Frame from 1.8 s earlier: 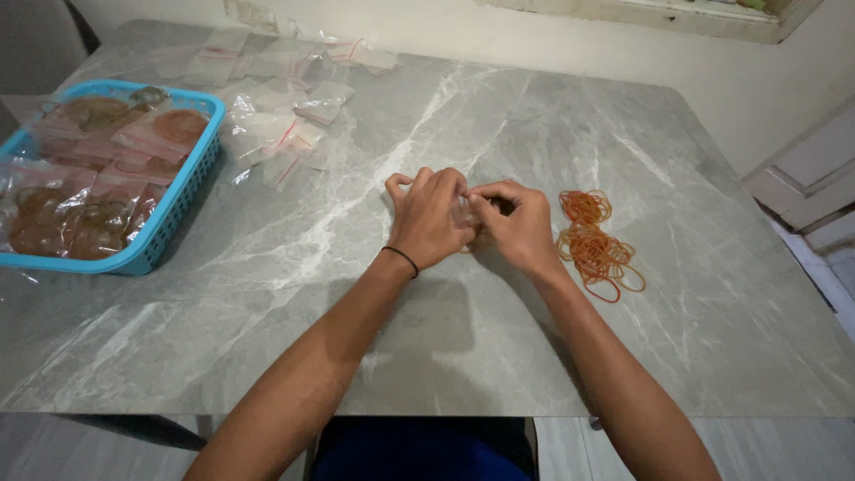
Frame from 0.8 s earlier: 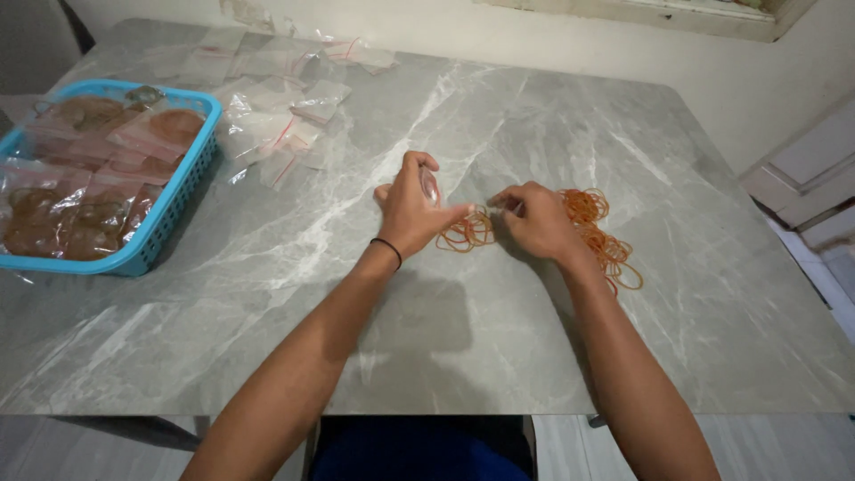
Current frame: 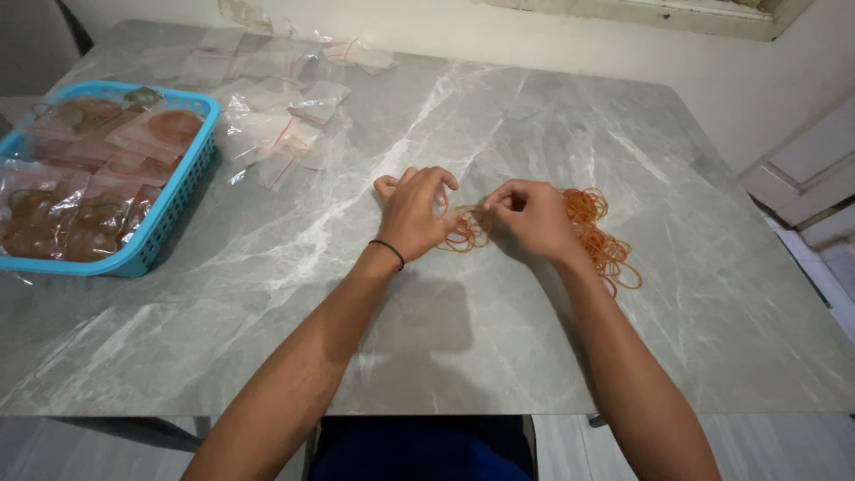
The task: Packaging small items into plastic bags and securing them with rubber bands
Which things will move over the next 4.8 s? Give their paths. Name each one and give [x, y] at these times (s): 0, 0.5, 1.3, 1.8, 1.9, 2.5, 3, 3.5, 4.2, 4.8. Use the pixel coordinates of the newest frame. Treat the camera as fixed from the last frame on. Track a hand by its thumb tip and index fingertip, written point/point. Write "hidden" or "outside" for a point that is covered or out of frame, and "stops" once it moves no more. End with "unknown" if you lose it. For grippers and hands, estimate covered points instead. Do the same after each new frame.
small clear zip bag: [440, 200] [448, 205] [452, 208] [452, 209] [455, 210] [457, 210] [467, 213] [462, 214] [456, 204] [466, 215]
yellow-brown rubber band: [469, 211] [477, 188] [458, 202] hidden hidden hidden hidden hidden hidden hidden
left hand: [461, 220]/[454, 190] [468, 221]/[452, 188] [468, 215]/[453, 188] [460, 212]/[455, 186] [458, 221]/[458, 187] [473, 225]/[457, 184] [476, 231]/[469, 183] [473, 231]/[465, 181] [467, 224]/[454, 191] [461, 223]/[462, 209]
right hand: [494, 212]/[485, 208] [490, 189]/[494, 185] [460, 206]/[465, 201] [461, 209]/[460, 203] [465, 211]/[461, 206] [473, 226]/[448, 202] [469, 230]/[457, 205] [474, 230]/[456, 208] [468, 204]/[462, 202] [469, 251]/[445, 236]

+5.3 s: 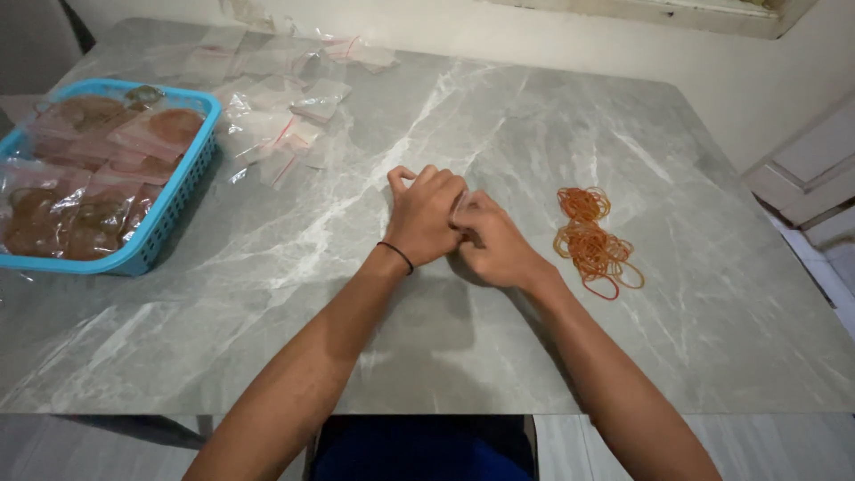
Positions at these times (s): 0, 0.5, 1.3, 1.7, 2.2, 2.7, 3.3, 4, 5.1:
small clear zip bag: [461, 208] [433, 194] [436, 193] [449, 204] [456, 207] [456, 215] [458, 214] [437, 200] [439, 202]
yellow-brown rubber band: hidden [467, 212] [480, 193] [473, 189] [462, 195] hidden hidden hidden hidden
red rubber band: hidden hidden hidden hidden hidden hidden hidden [471, 218] [482, 184]
left hand: [459, 225]/[455, 208] [436, 202]/[431, 188] [440, 214]/[434, 193] [457, 219]/[444, 196] [458, 220]/[445, 198] [455, 221]/[445, 202] [458, 219]/[452, 202] [448, 207]/[437, 192] [449, 213]/[437, 195]
right hand: [468, 244]/[448, 240] [483, 220]/[476, 211] [494, 192]/[494, 185] [483, 187]/[485, 182] [472, 195]/[475, 184] [478, 233]/[450, 198] [484, 231]/[455, 204] [500, 214]/[487, 197] [505, 183]/[505, 182]

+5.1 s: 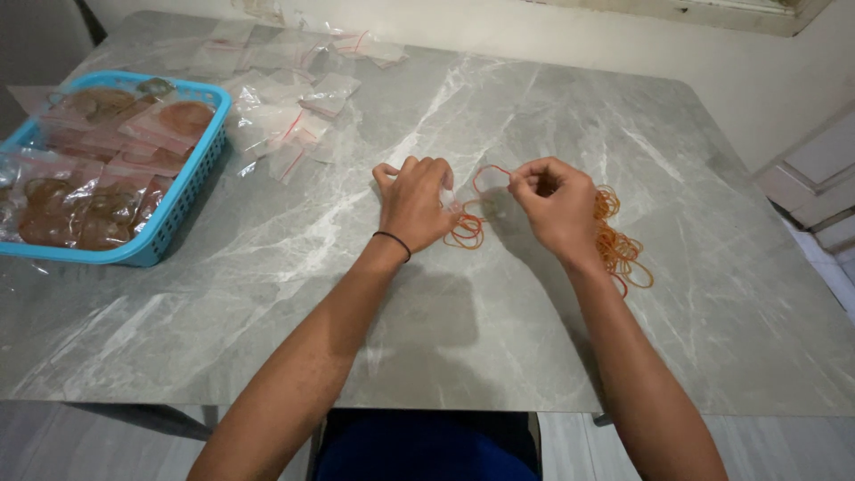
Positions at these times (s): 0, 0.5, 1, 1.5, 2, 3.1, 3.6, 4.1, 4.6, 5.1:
small clear zip bag: [448, 198] [458, 200] [457, 206] [473, 219] [463, 207] [460, 206] [444, 194] [443, 194] [449, 201] [456, 206]
red rubber band: [492, 180] [470, 191] hidden hidden hidden hidden hidden hidden hidden hidden
yellow-brown rubber band: hidden hidden hidden hidden hidden hidden [475, 210] [483, 199] [487, 188] [467, 195]
left hand: [458, 209]/[446, 190] [467, 216]/[457, 196] [468, 212]/[456, 196] [473, 219]/[470, 207] [463, 213]/[456, 196] [467, 217]/[458, 194] [453, 203]/[443, 184] [451, 206]/[442, 187] [460, 213]/[447, 189] [468, 212]/[455, 194]
right hand: [515, 179]/[515, 178] [479, 200]/[481, 194] [485, 215]/[460, 197] [481, 246]/[459, 240] [499, 223]/[464, 205] [502, 219]/[466, 198] [489, 213]/[493, 205] [499, 194]/[499, 187] [501, 185]/[500, 176] [466, 207]/[466, 195]

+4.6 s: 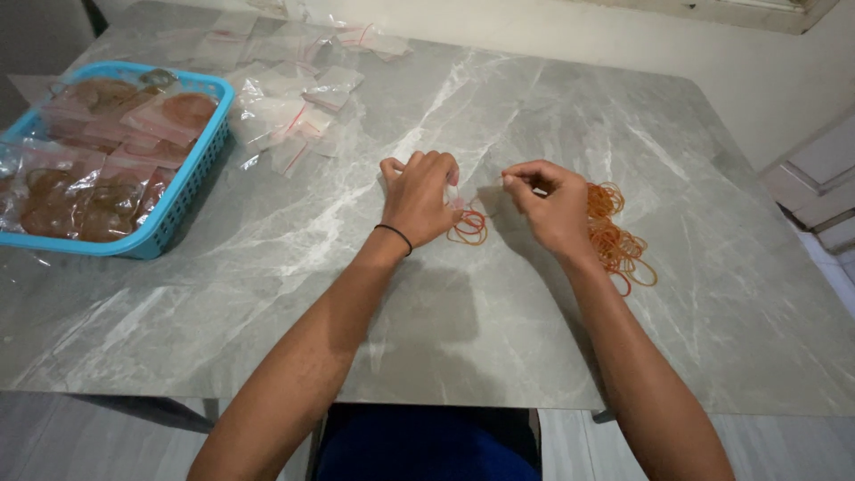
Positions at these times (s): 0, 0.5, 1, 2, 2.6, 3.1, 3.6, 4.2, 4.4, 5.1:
small clear zip bag: [453, 196] [460, 202] [465, 209] [467, 208] [451, 192] [449, 194] [468, 206] [467, 215] stops
yellow-brown rubber band: [492, 184] [471, 191] hidden hidden hidden hidden hidden hidden hidden hidden
left hand: [464, 209]/[451, 185] [472, 209]/[459, 190] [467, 213]/[459, 193] [471, 219]/[469, 195] [459, 203]/[452, 182] [457, 205]/[450, 186] [471, 215]/[464, 194] [468, 219]/[468, 198] stops
right hand: [506, 181]/[505, 172] [470, 203]/[471, 191] [483, 232]/[456, 200] [482, 236]/[460, 212] [496, 216]/[486, 191] [503, 202]/[508, 201] [485, 187]/[485, 179] [484, 239]/[454, 218] [487, 239]/[462, 225] [491, 229]/[460, 215]

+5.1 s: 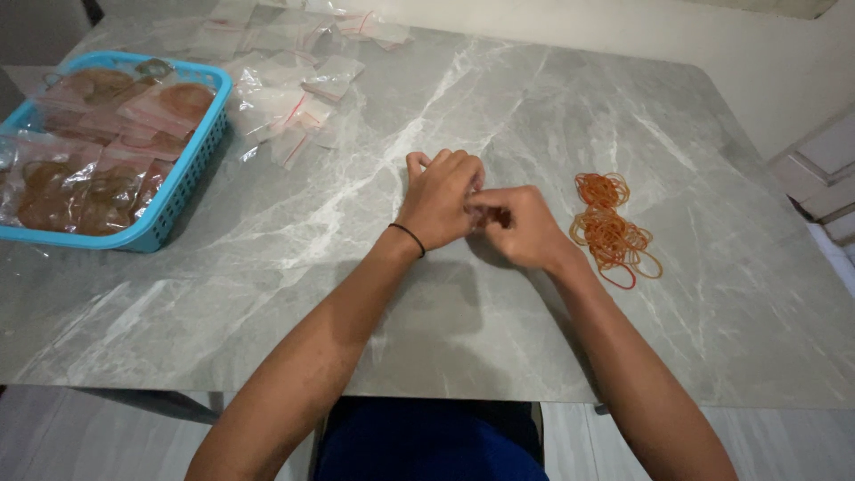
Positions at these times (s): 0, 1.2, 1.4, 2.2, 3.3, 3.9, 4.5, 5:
small clear zip bag: [474, 206] [466, 195] [472, 203] [474, 207] [479, 211] [451, 183] [452, 184] [472, 197]
yellow-brown rubber band: hidden hidden hidden hidden hidden [465, 222] [486, 193] [478, 187]
left hand: [477, 213]/[475, 190] [466, 208]/[465, 184] [469, 215]/[472, 188] [466, 209]/[471, 186] [484, 223]/[481, 196] [454, 193]/[453, 174] [455, 198]/[454, 176] [482, 212]/[476, 188]
right hand: [493, 221]/[462, 207] [477, 192]/[477, 184] [465, 207]/[461, 197] [501, 220]/[472, 197] [494, 223]/[469, 211] [478, 216]/[479, 207] [498, 183]/[500, 183] [492, 177]/[490, 172]

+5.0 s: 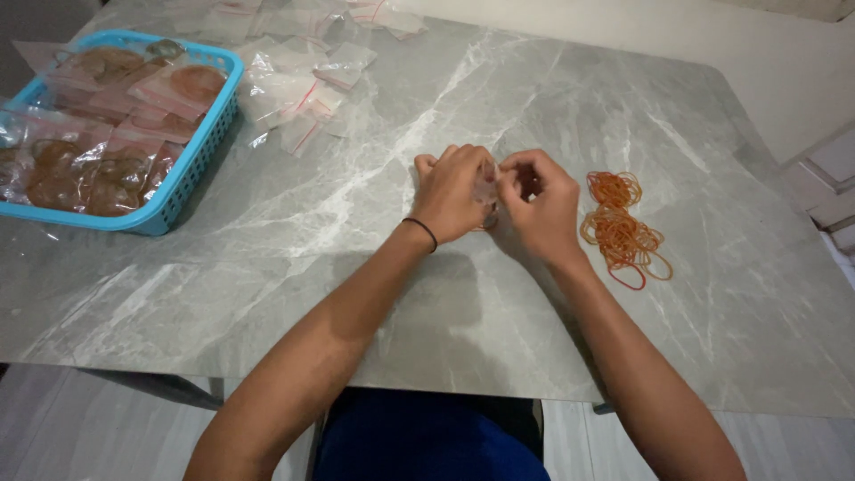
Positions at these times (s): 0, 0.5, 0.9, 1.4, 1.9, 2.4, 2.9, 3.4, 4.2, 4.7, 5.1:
small clear zip bag: [484, 191] [481, 189] [491, 200] [480, 188] [461, 174] [461, 177] [467, 181] [480, 193] [485, 201] [476, 193] [485, 195]
yellow-brown rubber band: [479, 221] [479, 221] [479, 221] [479, 221] [479, 221] [484, 205] [517, 170] hidden hidden hidden hidden
left hand: [493, 206]/[488, 182] [486, 202]/[486, 181] [488, 214]/[490, 186] [481, 202]/[484, 176] [465, 186]/[464, 164] [464, 186]/[464, 166] [472, 196]/[471, 170] [482, 204]/[482, 176] [482, 212]/[492, 184] [482, 203]/[485, 173] [485, 207]/[500, 171]
right hand: [505, 171]/[504, 166] [496, 221]/[466, 191] [499, 229]/[474, 221] [514, 217]/[478, 189] [501, 205]/[491, 192] [495, 204]/[493, 198] [523, 160]/[525, 151] [490, 207]/[478, 183] [489, 232]/[476, 218] [500, 213]/[470, 179] [487, 229]/[483, 228]

